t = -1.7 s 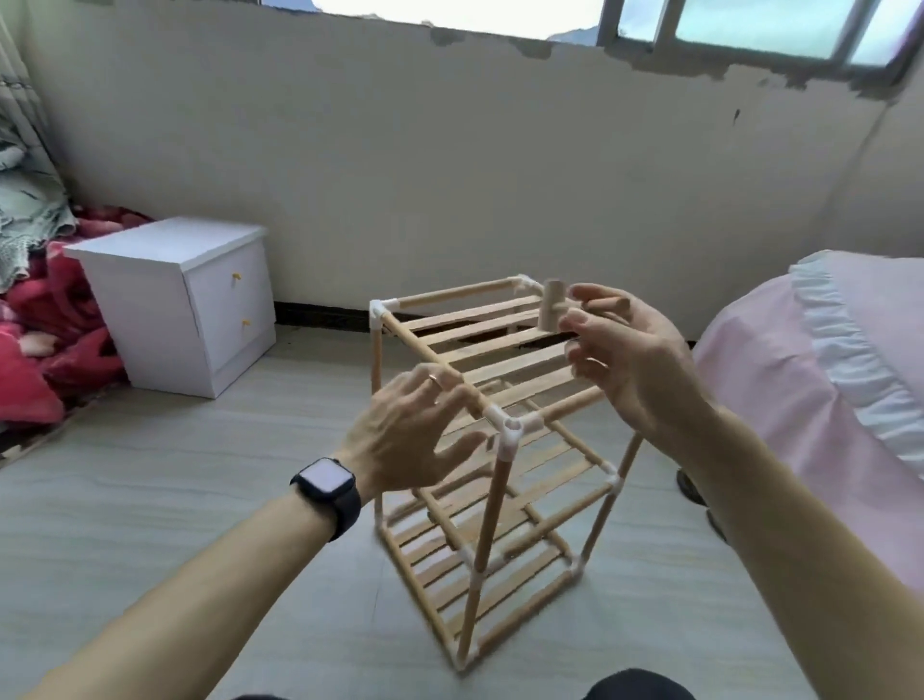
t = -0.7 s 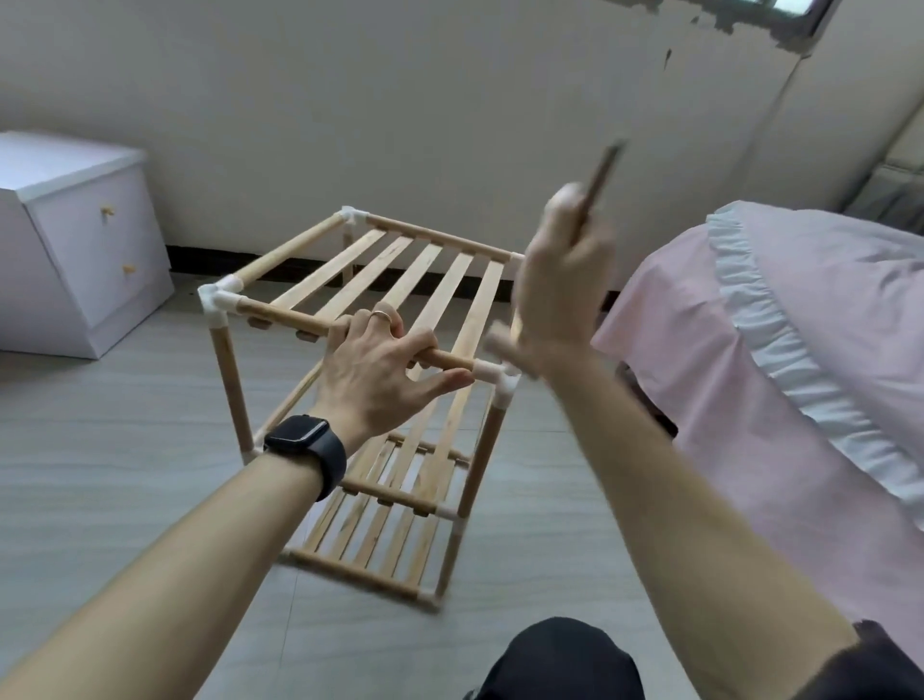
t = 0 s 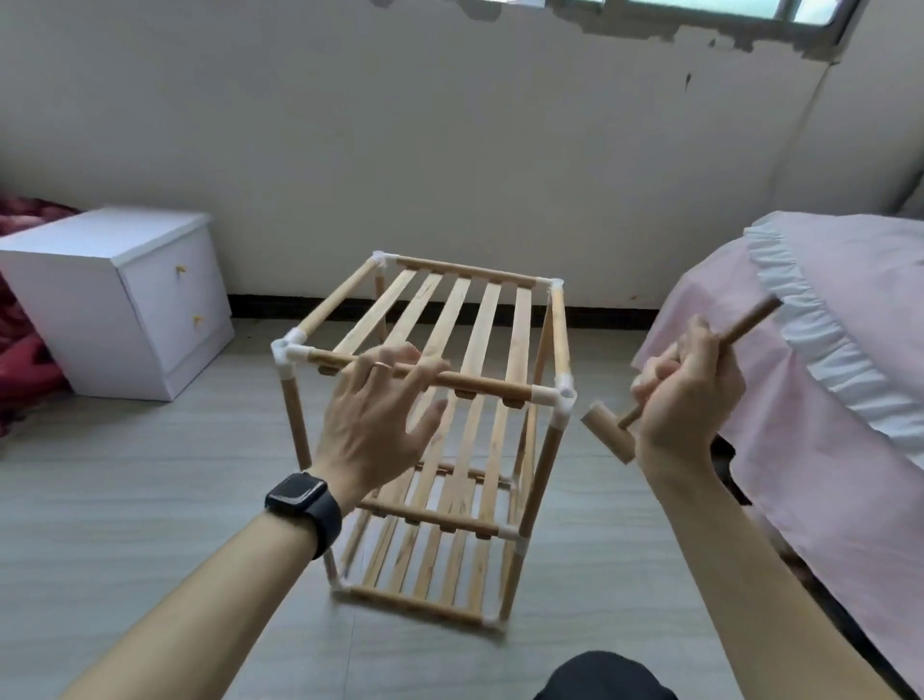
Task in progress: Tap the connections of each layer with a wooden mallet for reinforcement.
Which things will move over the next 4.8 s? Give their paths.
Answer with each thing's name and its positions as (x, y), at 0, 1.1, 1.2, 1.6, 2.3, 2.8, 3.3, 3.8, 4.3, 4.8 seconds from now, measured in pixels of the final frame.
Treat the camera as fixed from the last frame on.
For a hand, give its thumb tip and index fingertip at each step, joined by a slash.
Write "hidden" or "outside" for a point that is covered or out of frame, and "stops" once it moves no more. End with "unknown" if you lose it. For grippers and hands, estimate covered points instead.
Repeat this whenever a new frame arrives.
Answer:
three-tier wooden slatted rack: (440, 455) (445, 400) (434, 407) (401, 460) (400, 486) (407, 474) (411, 471) (407, 473) (403, 467) (397, 471)
small wooden mallet: (679, 375) (563, 397) (552, 389) (507, 418) (447, 516) (500, 519) (542, 436) (480, 503) (461, 509) (447, 487)
left hand: (442, 403)/(439, 365) (331, 328)/(334, 350) (320, 323)/(326, 349) (294, 375)/(299, 401) (295, 465)/(310, 440) (341, 487)/(333, 472) (415, 506)/(383, 515) (408, 502)/(381, 509) (402, 505)/(388, 497) (399, 502)/(385, 500)
right hand: (690, 324)/(681, 364) (544, 353)/(545, 361) (532, 349)/(535, 363) (488, 384)/(488, 391) (300, 534)/(345, 523) (425, 538)/(425, 528) (524, 425)/(522, 446) (478, 531)/(460, 515) (479, 519)/(492, 545) (468, 502)/(478, 533)

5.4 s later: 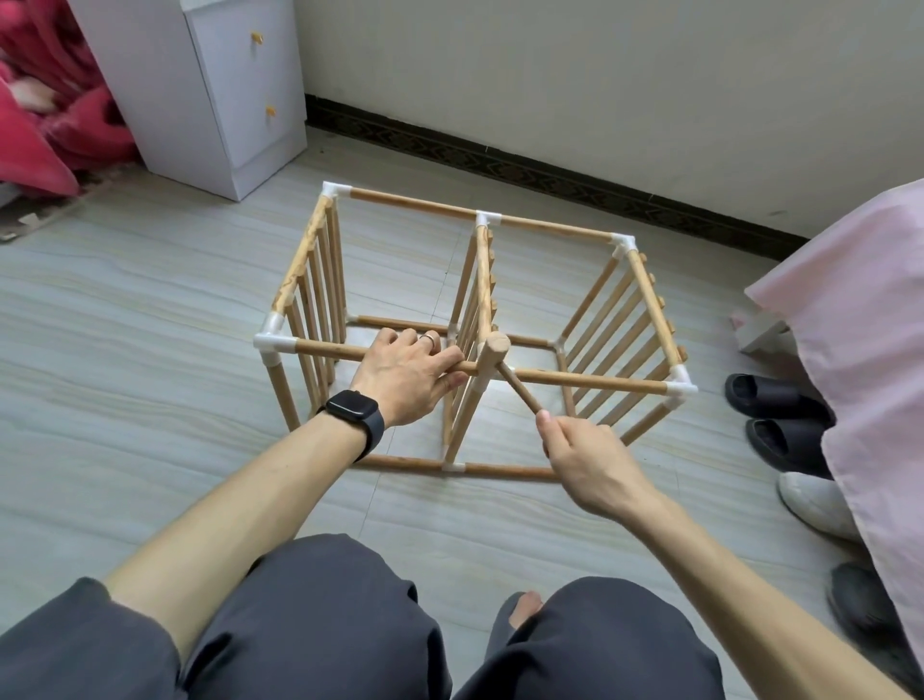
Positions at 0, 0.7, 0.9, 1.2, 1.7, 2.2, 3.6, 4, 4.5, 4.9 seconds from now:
three-tier wooden slatted rack: (472, 332) (455, 380) (453, 379) (455, 379) (452, 377) stops
small wooden mallet: (523, 393) (551, 322) (535, 280) (512, 258) (535, 182) (499, 247) (353, 230) (352, 154) (342, 222) (333, 214)
left hand: (463, 369)/(449, 361) (481, 341)/(447, 364) (495, 305)/(472, 277) (473, 322)/(475, 265) (468, 322)/(474, 264) (470, 323)/(474, 266) (290, 311)/(286, 249) stops
right hand: (539, 407)/(552, 460) (564, 355)/(552, 367) (549, 299)/(538, 321) (524, 271)/(521, 294) (540, 223)/(532, 250) (523, 257)/(523, 289) (375, 241)/(385, 268) (368, 197)/(372, 225) (365, 222)/(380, 254) (358, 218)/(369, 252)

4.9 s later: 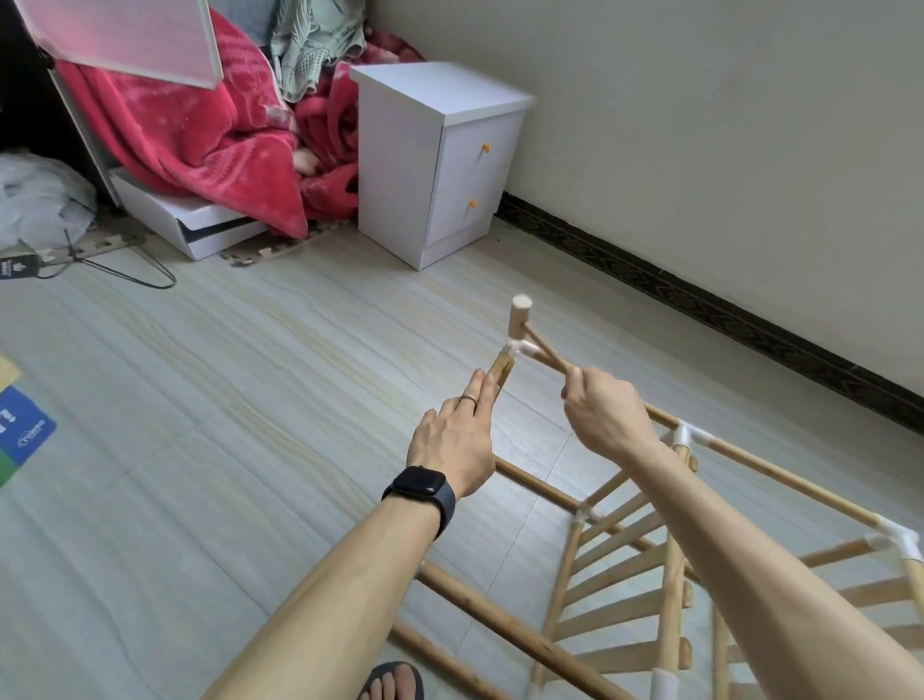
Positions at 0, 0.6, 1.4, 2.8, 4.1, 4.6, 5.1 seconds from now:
three-tier wooden slatted rack: (628, 570) (620, 561) (670, 567) (617, 527) (617, 474) (647, 532) (641, 523)
small wooden mallet: (546, 348) (627, 418) outside outside outside outside outside
left hand: (465, 430)/(487, 363) (471, 401)/(492, 348) outside (870, 672)/(885, 605) (847, 556)/(813, 520) (724, 699)/(764, 644) (767, 697)/(798, 632)
right hand: (571, 360)/(568, 394) (654, 453)/(633, 483) outside outside outside outside outside

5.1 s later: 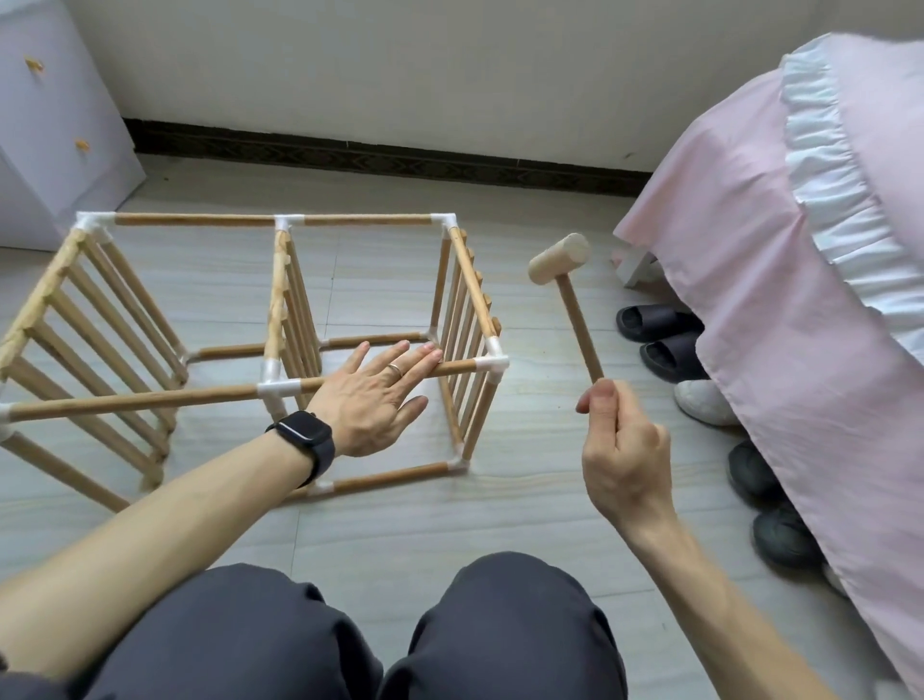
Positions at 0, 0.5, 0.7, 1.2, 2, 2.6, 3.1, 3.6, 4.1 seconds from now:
three-tier wooden slatted rack: (293, 339) (291, 338) (292, 336) (288, 352) (404, 353) (425, 341) stops
small wooden mallet: (579, 325) (532, 381) (537, 384) (380, 317) (454, 316) (272, 368) (255, 369) (255, 383) (260, 335)
left hand: (426, 394)/(437, 344) (424, 395)/(436, 344) (425, 398)/(435, 345) (187, 360)/(173, 315) (218, 377)/(198, 369) (231, 384)/(250, 386) (228, 393)/(235, 392) stops
right hand: (608, 384)/(585, 416) (562, 404)/(564, 446) (563, 411)/(565, 454) (417, 355)/(419, 392) (480, 344)/(488, 375) (321, 382)/(338, 414) (296, 379)/(327, 408) (292, 386)/(326, 416) (297, 369)/(323, 408)

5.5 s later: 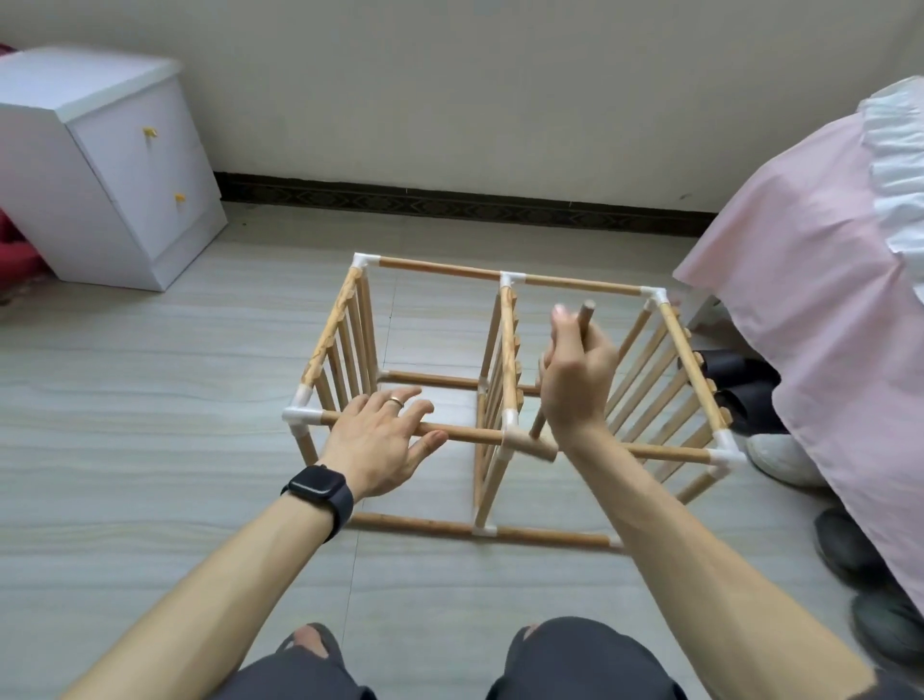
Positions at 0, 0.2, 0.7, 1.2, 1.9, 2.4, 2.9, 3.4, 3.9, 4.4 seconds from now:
three-tier wooden slatted rack: (500, 401) (499, 399) (497, 397) (500, 399) (495, 394) (465, 404) (453, 439) (448, 449) (439, 451) (427, 438)
small wooden mallet: (552, 397) (559, 322) (551, 412) (529, 557) (544, 443) (494, 362) (488, 389) (491, 309) (342, 335) (307, 296)
left hand: (446, 428)/(430, 408) (444, 430)/(435, 391) (440, 433)/(430, 399) (321, 447)/(308, 441) (304, 355)/(310, 371) (258, 317)/(267, 343) (265, 353)/(254, 356) (271, 418)/(240, 367) (271, 420)/(246, 364) (280, 405)/(245, 339)
right hand: (552, 310)/(544, 352) (573, 233)/(566, 291) (557, 339)/(552, 380) (485, 500)/(500, 472) (509, 380)/(509, 399) (461, 325)/(469, 356) (450, 350)/(460, 378) (450, 317)/(482, 327) (381, 306)/(365, 321) (346, 290)/(338, 294)

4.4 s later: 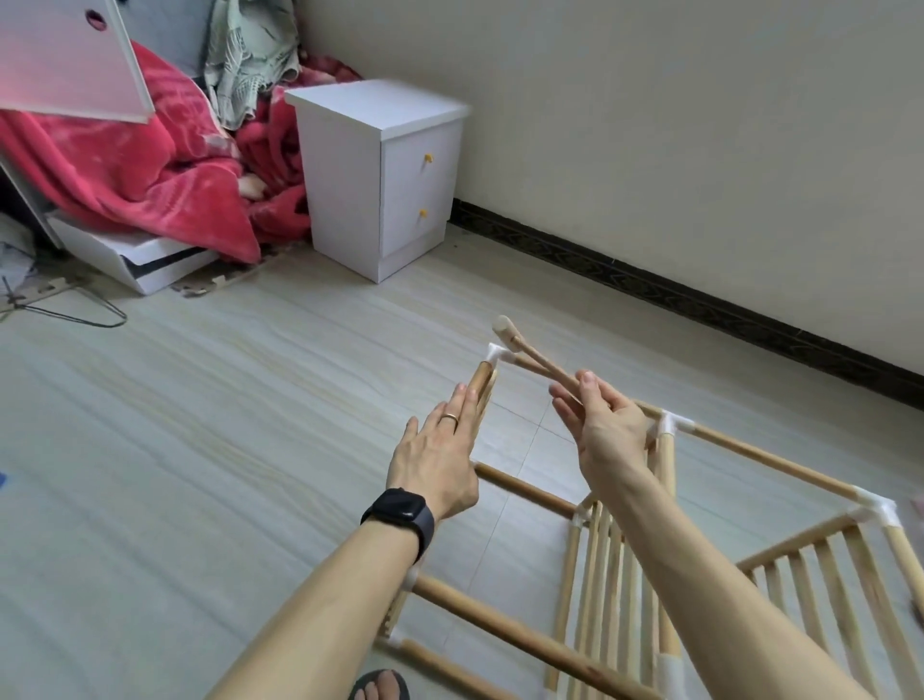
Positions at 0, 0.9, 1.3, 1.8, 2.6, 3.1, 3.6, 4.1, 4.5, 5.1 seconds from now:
small wooden mallet: (544, 364) (529, 359) (524, 354) (538, 339) (551, 483) (469, 537) (486, 456) (447, 539) (449, 535) (843, 637)
left hand: (471, 453)/(469, 379) (464, 461)/(468, 382) (467, 461)/(469, 381) (463, 462)/(468, 383) (434, 412)/(435, 391) (401, 525)/(398, 519) (405, 526)/(404, 526) (403, 525)/(403, 521) (405, 524)/(403, 523) (581, 615)/(571, 575)
right hand: (588, 375)/(573, 373) (560, 372)/(558, 406) (557, 375)/(550, 410) (556, 381)/(551, 415) (593, 532)/(600, 584) (523, 586)/(538, 623) (536, 535)/(532, 571) (491, 587)/(521, 610) (498, 581)/(526, 614) (920, 572)/(860, 575)

